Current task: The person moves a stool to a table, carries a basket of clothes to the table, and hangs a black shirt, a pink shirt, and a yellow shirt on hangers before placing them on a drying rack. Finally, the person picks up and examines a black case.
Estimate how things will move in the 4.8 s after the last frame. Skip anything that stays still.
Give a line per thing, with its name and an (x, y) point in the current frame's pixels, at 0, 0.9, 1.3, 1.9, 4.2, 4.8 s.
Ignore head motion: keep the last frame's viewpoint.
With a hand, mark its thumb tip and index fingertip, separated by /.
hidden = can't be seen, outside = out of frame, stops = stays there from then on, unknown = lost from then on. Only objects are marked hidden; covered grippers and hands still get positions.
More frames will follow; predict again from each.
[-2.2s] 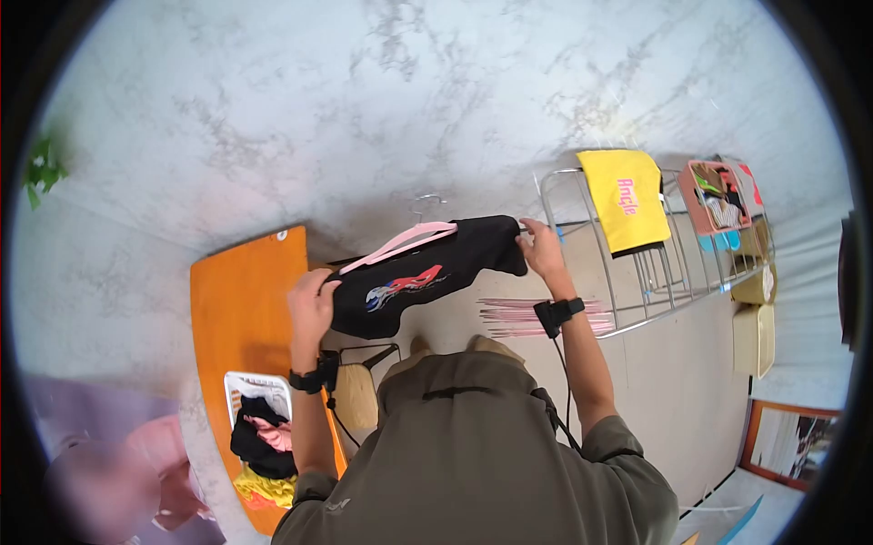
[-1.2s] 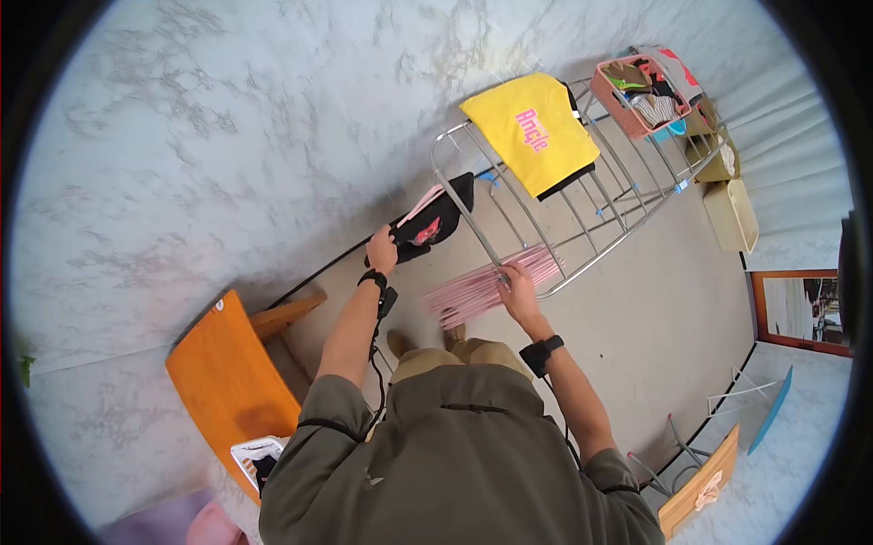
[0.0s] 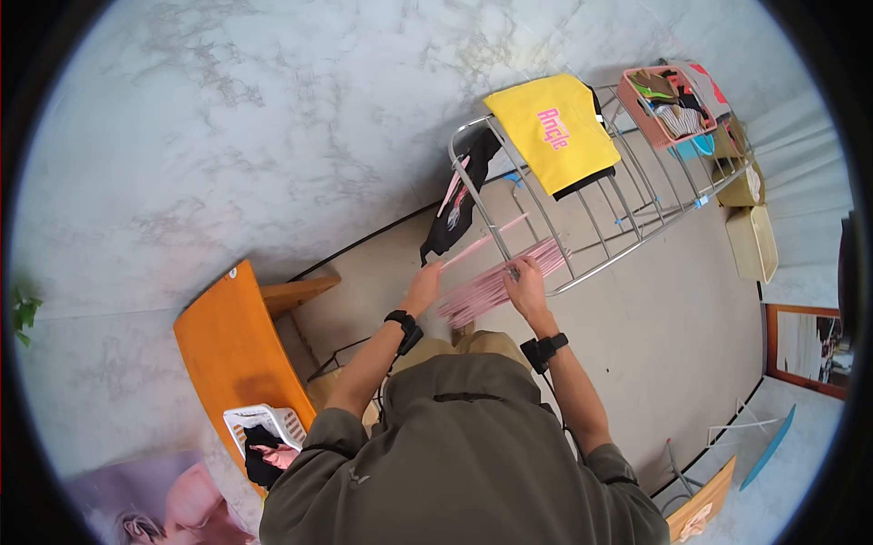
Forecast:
pink hanger: (477, 243) (313, 422) (296, 404) (269, 389) hidden (225, 282)
black shirt with white print: (259, 454) (259, 454) (266, 469) (261, 468) hidden (165, 402)
left hand: (439, 271)/(438, 270) (290, 449)/(290, 447) (249, 474)/(243, 479) (236, 494)/(236, 496) unknown
right hand: (508, 276)/(509, 266) (323, 399)/(320, 393) (309, 392)/(307, 386) (304, 393)/(295, 382) unknown

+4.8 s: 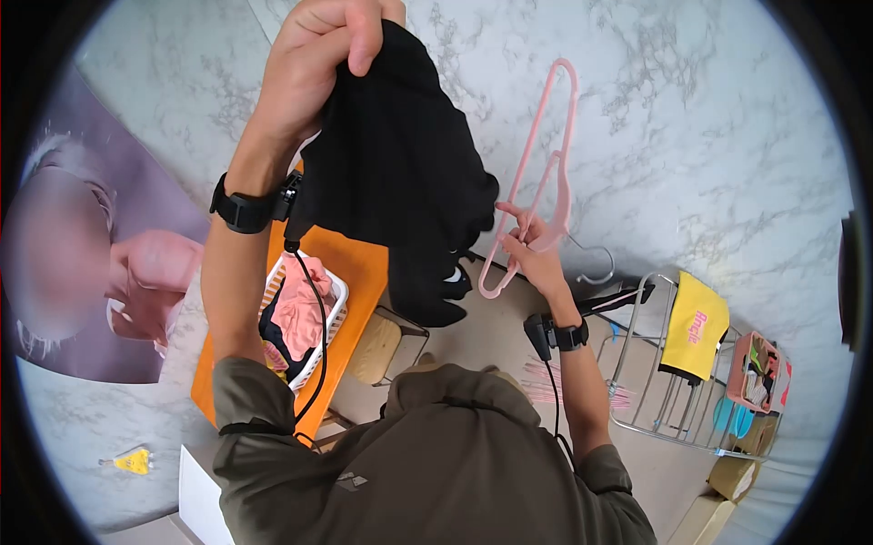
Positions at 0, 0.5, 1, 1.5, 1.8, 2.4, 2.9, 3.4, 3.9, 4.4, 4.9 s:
pink hanger: (540, 184) (539, 197) (569, 157) (604, 142) (632, 125) (662, 208) (565, 268) (460, 230) (522, 191) (540, 231) (491, 269)
black shirt with white print: (402, 170) (395, 220) (434, 234) (478, 208) (490, 188) (513, 229) (413, 274) (421, 284) (448, 279) (456, 259) (409, 251)
left hand: (376, 41)/(333, 71) (310, 104)/(312, 123) (320, 167)/(330, 169) (408, 220)/(408, 194) (441, 299)/(447, 316) (416, 252)/(416, 242) (424, 250)/(414, 246) (439, 277)/(444, 267) (408, 233)/(411, 227) (433, 207)/(431, 206) (424, 211)/(420, 210)
right hand: (500, 235)/(516, 233) (505, 248)/(517, 244) (529, 217)/(548, 221) (547, 164)/(566, 173) (586, 113)/(607, 127) (631, 217)/(639, 217) (547, 316)/(555, 316) (459, 286)/(461, 268) (510, 256)/(525, 256) (550, 283)/(544, 274) (534, 312)/(536, 314)

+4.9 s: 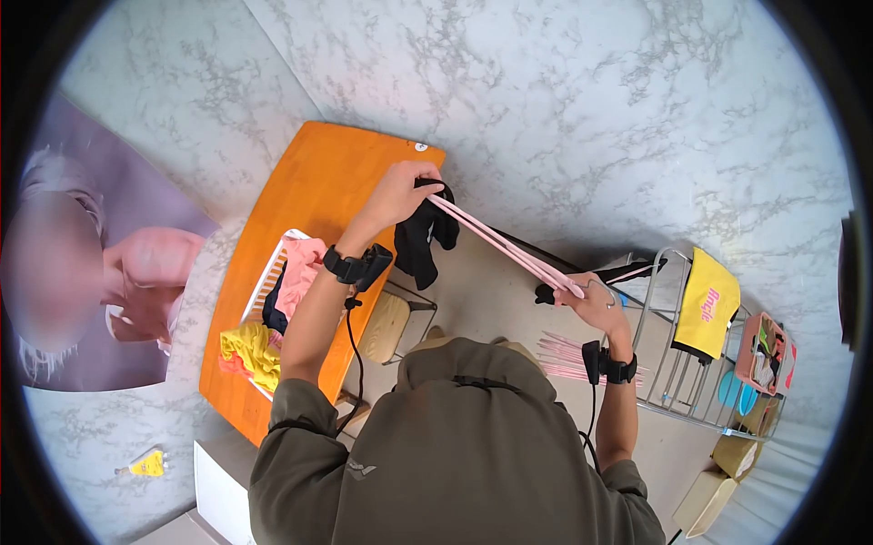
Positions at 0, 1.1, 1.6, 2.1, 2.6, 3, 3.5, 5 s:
pink hanger: (511, 249) (513, 267) (518, 214) (577, 212) (588, 200) (589, 217) (542, 177) (511, 223)
black shirt with white print: (424, 234) (453, 280) (464, 279) (497, 279) (525, 276) (535, 276) (540, 239) (518, 265)
left hand: (438, 187)/(434, 187) (501, 249)/(496, 246) (485, 224)/(484, 215) (521, 225)/(518, 215) (525, 208)/(518, 206) (530, 223)/(521, 218) (492, 211)/(481, 215) (470, 223)/(463, 234)
right hand: (558, 295)/(559, 296) (541, 278)/(545, 283) (550, 243)/(558, 235) (499, 276)/(505, 253) (564, 271)/(558, 273) (549, 275)/(545, 278) (613, 212)/(607, 208) (586, 221)/(581, 215)

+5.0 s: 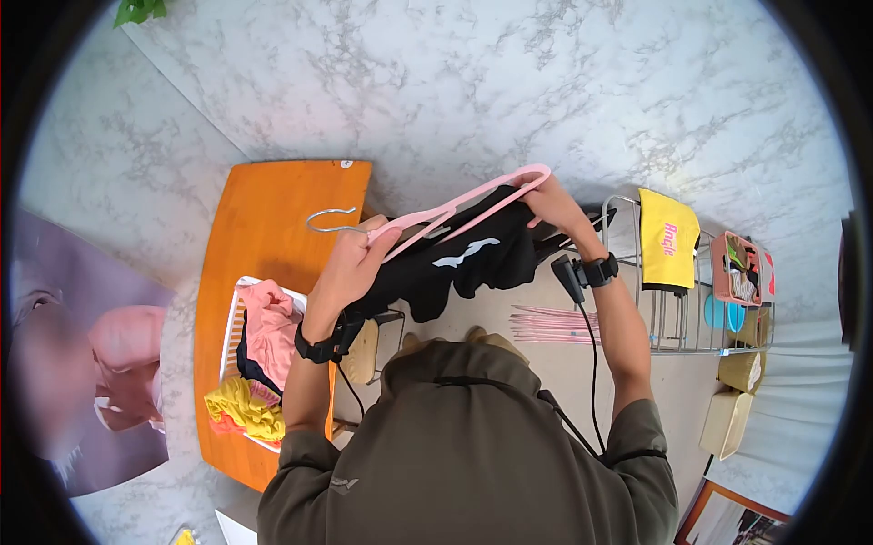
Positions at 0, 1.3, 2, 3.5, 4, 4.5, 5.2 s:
pink hanger: (439, 218) (449, 216) (475, 203) (434, 237) (534, 253) (596, 253) (586, 252)
black shirt with white print: (457, 256) (455, 260) (466, 254) (478, 260) (513, 271) (581, 271) (575, 257)
left hand: (396, 230)/(393, 242) (442, 218)/(423, 228) (354, 256)/(346, 240) (370, 256)/(358, 246) (484, 268)/(478, 260) (564, 269)/(564, 262) (554, 264)/(555, 259)
right hand: (517, 194)/(510, 190) (496, 215)/(500, 195) (534, 213)/(542, 209) (566, 248)/(564, 243) (583, 286)/(588, 275) (603, 316)/(611, 308) (606, 311)/(611, 310)

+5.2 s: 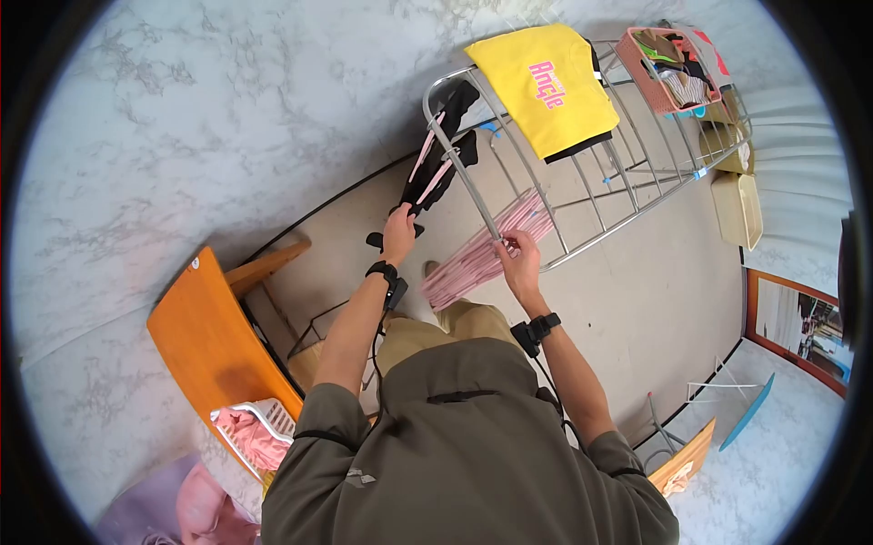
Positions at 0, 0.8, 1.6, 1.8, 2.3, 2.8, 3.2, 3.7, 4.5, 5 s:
black shirt with white print: (434, 184) (421, 203) stops
pink hanger: hidden hidden (383, 277) (345, 350) (291, 420) (262, 394) (251, 412) (187, 448) (180, 397) (82, 370)
pink shirt: (252, 436) (252, 436) (252, 436) (252, 436) (252, 436) (250, 434) (227, 505) outside (133, 440) (176, 397)
left hand: (412, 213)/(410, 205) (453, 262)/(452, 258) (360, 324)/(360, 318) (333, 381)/(333, 375) (275, 471)/(267, 472) (249, 465)/(250, 465) (215, 536)/(213, 532) outside unknown
right hand: (497, 243)/(505, 236) (495, 245)/(509, 230) (436, 280)/(433, 260) (376, 325)/(358, 309) (304, 410)/(304, 399) (292, 398)/(295, 390) (279, 417)/(281, 408) (226, 463)/(219, 454) (223, 426)/(207, 416) (146, 405)/(129, 394)

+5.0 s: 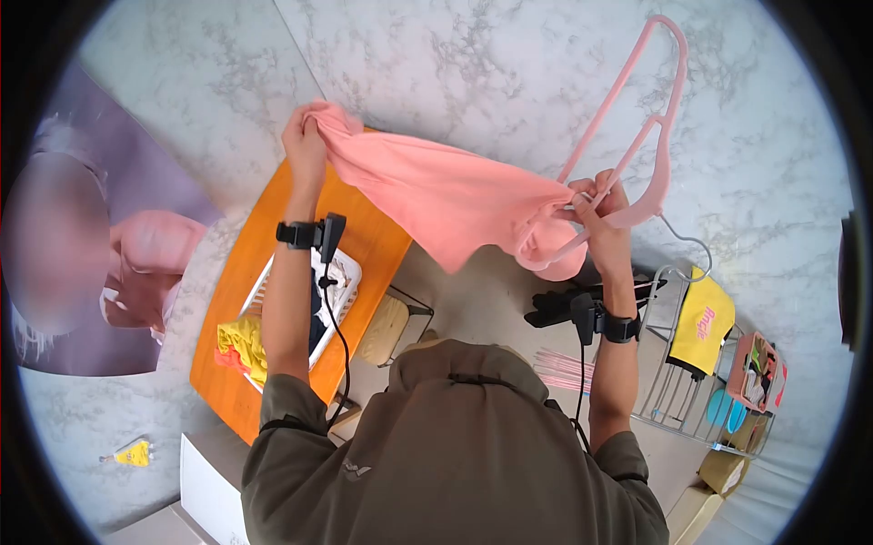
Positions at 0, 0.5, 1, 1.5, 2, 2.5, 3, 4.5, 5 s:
pink hanger: (625, 157) (652, 157) (540, 185) (575, 146) (598, 136) (571, 196) (520, 259) (532, 243) (544, 193)
pink shirt: (450, 198) (469, 192) (463, 211) (491, 213) (532, 244) (495, 267) (428, 232) (483, 264) (475, 240)
left hand: (308, 114)/(319, 105) (333, 129)/(346, 125) (459, 142)/(470, 138) (486, 165)/(478, 145) (525, 233)/(520, 199) (459, 195)/(470, 181) (439, 196)/(445, 185) (493, 236)/(496, 227) (481, 200)/(479, 194)
right hand: (575, 200)/(592, 188) (613, 184)/(626, 182) (508, 242)/(516, 216) (530, 209)/(549, 206) (555, 204)/(577, 198) (561, 243)/(565, 236) (556, 304)/(552, 286) (554, 252)/(563, 241) (499, 222)/(501, 215)

